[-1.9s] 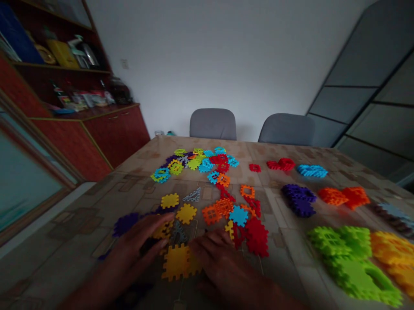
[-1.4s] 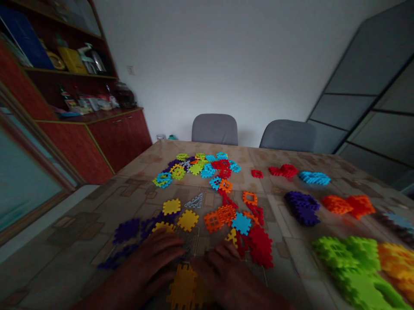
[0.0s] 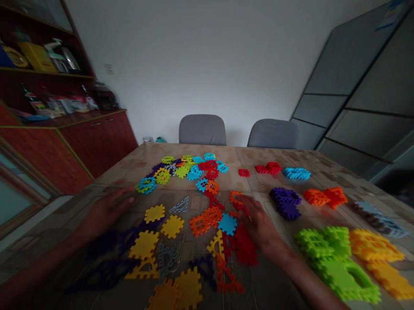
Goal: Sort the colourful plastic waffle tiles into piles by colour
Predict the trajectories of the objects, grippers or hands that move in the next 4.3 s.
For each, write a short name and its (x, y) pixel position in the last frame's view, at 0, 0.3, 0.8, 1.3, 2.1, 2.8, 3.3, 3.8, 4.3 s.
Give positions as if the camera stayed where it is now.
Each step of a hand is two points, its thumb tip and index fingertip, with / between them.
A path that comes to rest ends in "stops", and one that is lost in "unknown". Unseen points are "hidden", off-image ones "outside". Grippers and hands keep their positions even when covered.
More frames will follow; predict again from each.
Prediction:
light blue solid square tile: (227, 225) (227, 225) (227, 225) (227, 225) (227, 225) (223, 226) (213, 228) (211, 224) (210, 220)
red solid square tile: (246, 247) (246, 247) (238, 237) (238, 234) (246, 249) (247, 251) (248, 252) (246, 257) (243, 253)
orange window tile: (199, 225) (199, 225) (206, 218) (198, 220) (191, 227) stops
left hand: (136, 197)/(138, 189) (155, 204)/(157, 194) (206, 225)/(215, 206) (193, 229)/(206, 211) (188, 237)/(202, 218) (203, 232)/(220, 226) (197, 226)/(208, 226) (219, 235)/(228, 242) (221, 263)/(224, 263)
right hand: (237, 212)/(229, 202) (229, 214)/(217, 207) (239, 253)/(233, 218) (241, 245)/(233, 209) (250, 269)/(235, 223) (250, 272)/(231, 222) (253, 274)/(232, 226) (253, 278)/(227, 228) (252, 274)/(226, 225)

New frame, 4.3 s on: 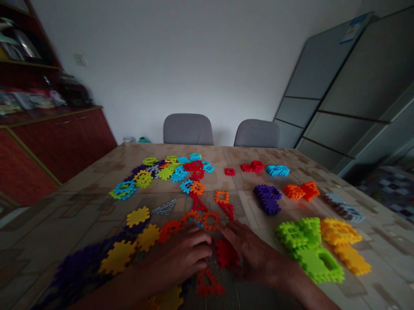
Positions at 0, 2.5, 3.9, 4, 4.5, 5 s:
light blue solid square tile: (191, 223) (190, 234) stops
red solid square tile: (226, 253) (167, 249) hidden hidden hidden hidden
light blue window tile: (187, 186) (185, 190) (178, 219) stops
red triangle tile: hidden hidden (230, 254) (225, 261) hidden hidden
left hand: (205, 265)/(207, 265) (160, 259)/(177, 229) outside/(203, 286) (185, 269)/(199, 267) (173, 202)/(182, 191) (192, 225)/(202, 211)
right hand: (235, 272)/(210, 226) (178, 189)/(178, 182) (235, 268)/(225, 262) (240, 266)/(231, 265) (228, 287)/(220, 275) (231, 281)/(224, 271)

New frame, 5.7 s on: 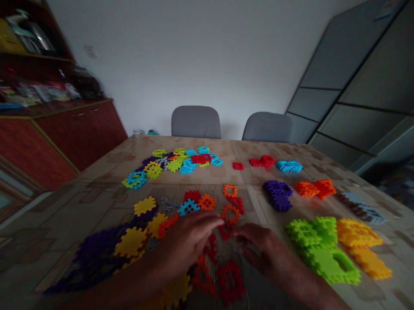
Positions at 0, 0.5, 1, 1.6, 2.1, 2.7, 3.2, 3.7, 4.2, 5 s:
red window tile: (230, 282) (235, 281) (241, 275) (245, 265) (239, 264) stops
red window tile: (195, 210) (189, 202) (190, 202) (215, 249) (213, 257) (239, 263) stops
light blue window tile: (189, 208) (167, 212) stops
orange window tile: (207, 202) (207, 202) (207, 202) (207, 202) (207, 202) (207, 202) (207, 202) (206, 201) (179, 203) hidden
left hand: (207, 230)/(225, 224) (172, 205)/(176, 207) (188, 209)/(195, 191) (206, 262)/(225, 225) (202, 264)/(223, 225) (226, 269)/(235, 232) (190, 231)/(199, 221) (202, 207)/(212, 190) (178, 209)/(185, 193) (189, 204)/(198, 181)
right hand: (240, 251)/(227, 240) (240, 287)/(221, 272) outside/(235, 257) (255, 256)/(234, 241) (254, 272)/(229, 227) (250, 273)/(231, 225) (250, 290)/(221, 234) (252, 290)/(222, 233) (252, 291)/(222, 232) (251, 294)/(224, 232)

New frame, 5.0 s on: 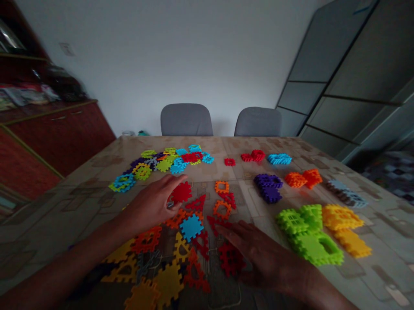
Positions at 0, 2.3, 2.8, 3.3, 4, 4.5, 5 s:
red solid square tile: (181, 192) hidden hidden outside outside outside outside
right hand: (243, 285)/(215, 229) (242, 282)/(214, 227) (240, 281)/(213, 228) (221, 287)/(207, 258) outside outside/(239, 309) outside

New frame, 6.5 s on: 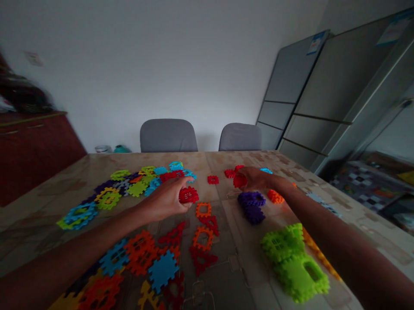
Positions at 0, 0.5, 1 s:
red solid square tile: (240, 181) (233, 186) (233, 183)
red solid square tile: (240, 179) (233, 185) (233, 182)
red window tile: (188, 196) (193, 192) (199, 187)
red window tile: (188, 194) (193, 190) (199, 185)
left hand: (189, 203)/(193, 182) (192, 199)/(197, 180) (198, 194)/(203, 173)
right hand: (238, 190)/(236, 183) (229, 189)/(228, 184) (228, 184)/(226, 179)

